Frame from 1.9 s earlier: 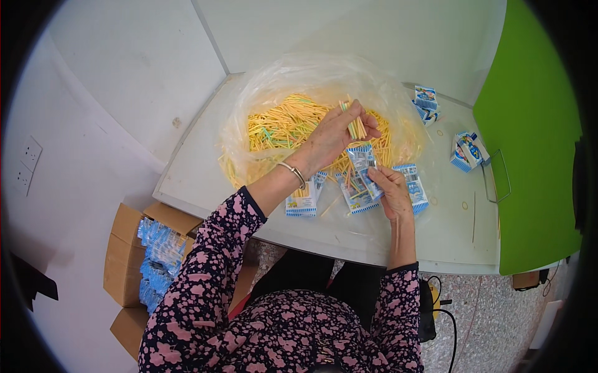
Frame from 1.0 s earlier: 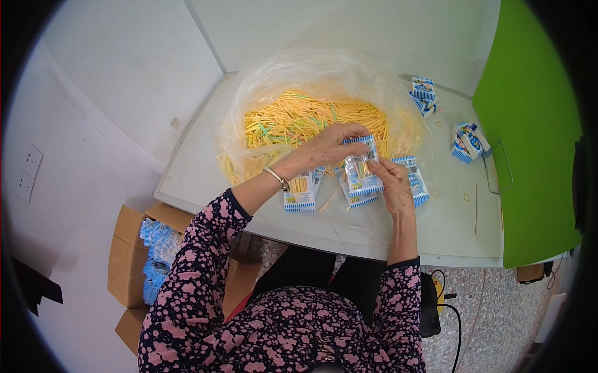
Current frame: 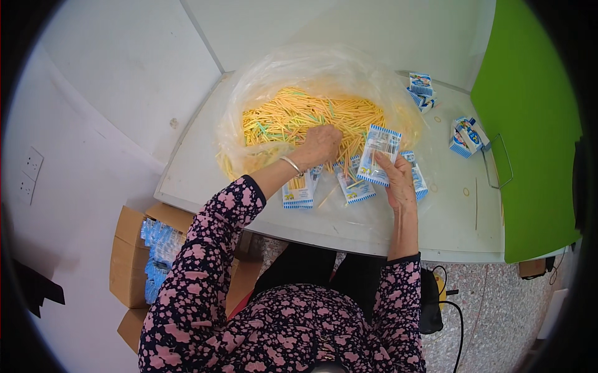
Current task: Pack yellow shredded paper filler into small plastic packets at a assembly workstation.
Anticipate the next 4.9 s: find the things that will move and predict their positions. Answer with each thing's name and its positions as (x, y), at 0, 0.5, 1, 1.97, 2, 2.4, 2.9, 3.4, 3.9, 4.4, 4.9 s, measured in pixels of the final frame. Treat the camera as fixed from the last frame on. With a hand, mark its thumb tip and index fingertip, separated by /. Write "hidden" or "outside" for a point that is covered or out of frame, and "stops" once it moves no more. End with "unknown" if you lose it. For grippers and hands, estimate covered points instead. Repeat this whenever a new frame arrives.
blue and white plastic packet: (379, 156) (379, 156) (390, 152) (364, 164) (364, 165) (361, 167) (369, 157) (358, 166) (360, 167) (357, 161) (335, 159)
few green and yellow sticks: hidden hidden (345, 130) (363, 124) (363, 126) (362, 157) hidden hidden hidden hidden hidden
single yellow stick: hidden hidden hidden hidden hidden hidden (334, 147) (354, 114) (358, 156) hidden hidden
left hand: (334, 147)/(331, 143) (328, 130)/(326, 128) (343, 132)/(340, 130) (364, 117)/(363, 106) (363, 119)/(362, 108) (362, 136)/(359, 138) (328, 146)/(330, 139) (358, 113)/(354, 98) (365, 144)/(367, 133) (365, 151)/(366, 138) (343, 153)/(344, 140)
right hand: (378, 154)/(374, 148) (375, 157)/(373, 150) (389, 151)/(387, 143) (362, 167)/(361, 156) (362, 167)/(360, 156) (360, 170)/(358, 160) (372, 160)/(368, 150) (363, 166)/(357, 159) (363, 168)/(357, 158) (359, 171)/(355, 167) (381, 165)/(387, 154)

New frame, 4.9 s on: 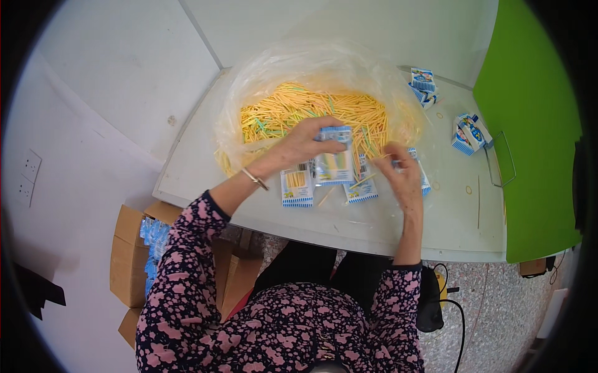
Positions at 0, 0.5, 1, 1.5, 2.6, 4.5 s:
blue and white plastic packet: (334, 156) (273, 194) stops
blue and white plastic packet: hidden (400, 174) (373, 157) (362, 162) (349, 185) (371, 121)
left hand: (341, 149)/(343, 135) (336, 150)/(333, 133) (369, 152)/(364, 148) (353, 156)/(341, 155) (350, 141)/(350, 135) (348, 107)/(353, 109)
right hand: (381, 161)/(387, 150) (418, 163)/(427, 161) (380, 161)/(382, 158) (374, 160)/(374, 160) (356, 178)/(360, 183) (374, 124)/(369, 116)

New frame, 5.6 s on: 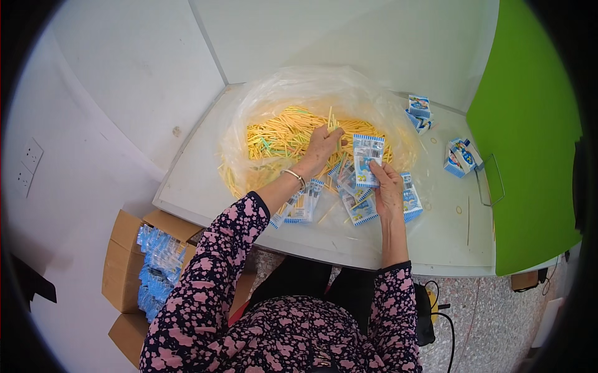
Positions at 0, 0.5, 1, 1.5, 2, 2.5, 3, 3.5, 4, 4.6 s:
blue and white plastic packet: (368, 160) (362, 172) (359, 179) (360, 183) (357, 185) (358, 176) (361, 183) (348, 184) (280, 189) (280, 189)
blue and white plastic packet: hidden hidden hidden hidden hidden hidden hidden (402, 194) (394, 199) (383, 185)
bunch of yellow sticks: (334, 129) (329, 125) (341, 129) (343, 139) (345, 153) (355, 181) (356, 187) (346, 188) (270, 205) (270, 205)
left hand: (341, 129)/(343, 136) (336, 120)/(341, 129) (346, 115)/(354, 126) (351, 130)/(361, 143) (354, 146)/(362, 155) (338, 122)/(342, 123) (360, 164)/(365, 151) (354, 177)/(361, 163) (326, 174)/(324, 165) (382, 178)/(378, 172)
right hand: (372, 163)/(370, 162) (369, 171)/(364, 171) (365, 180)/(360, 183) (365, 184)/(360, 187) (364, 182)/(359, 181) (366, 177)/(362, 174) (359, 184)/(355, 180) (358, 193)/(357, 191) (407, 189)/(414, 189) (390, 181)/(393, 179)

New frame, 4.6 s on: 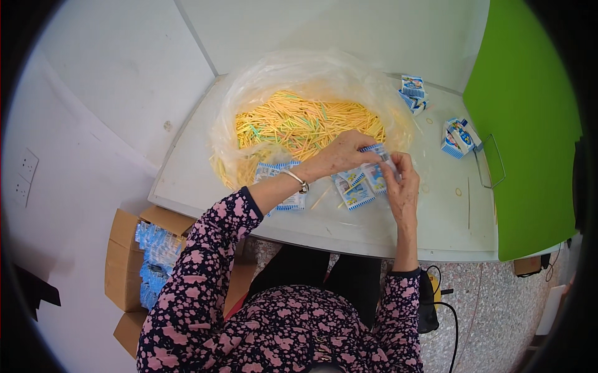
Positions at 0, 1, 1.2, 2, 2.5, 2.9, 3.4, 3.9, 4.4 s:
blue and white plastic packet: (378, 168) (354, 182) (355, 182) (393, 128) (353, 118) (365, 125) (350, 159) stops
bunch of yellow sticks: hidden hidden hidden (335, 138) (348, 152) (326, 119) (327, 104) (334, 116) (331, 126)
left hand: (378, 161)/(373, 155) (378, 132)/(369, 120) (371, 127)/(368, 119) (348, 140)/(346, 151) (358, 145)/(361, 154) (334, 112)/(341, 119) (336, 98)/(342, 105) (344, 115)/(355, 125) (341, 125)/(354, 136)
right hand: (386, 163)/(390, 162) (364, 178)/(368, 188) (363, 178)/(367, 187) (394, 135)/(386, 129) (355, 120)/(347, 119) (371, 126)/(367, 128) (358, 157)/(353, 161) stops

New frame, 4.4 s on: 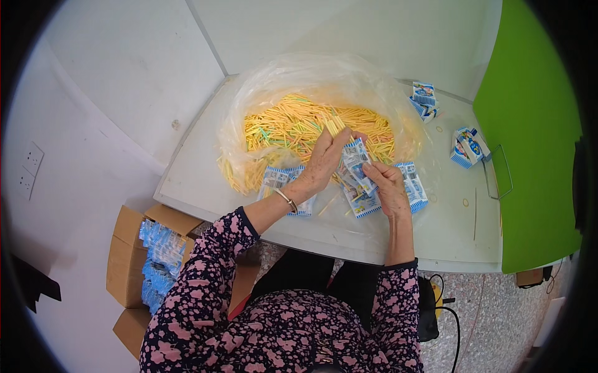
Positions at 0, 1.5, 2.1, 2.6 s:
blue and white plastic packet: (346, 173) (346, 173) (358, 175) (365, 157)
blue and white plastic packet: (360, 166) (286, 175) (297, 192) (297, 192)
bunch of yellow sticks: (339, 131) (286, 179) (296, 197) (296, 197)
left hand: (350, 131)/(362, 142) (300, 168)/(305, 159) (354, 169)/(358, 157) (353, 147)/(353, 138)
right hand: (366, 166)/(359, 169) (383, 170)/(381, 171) (379, 176)/(384, 170) (371, 159)/(373, 160)

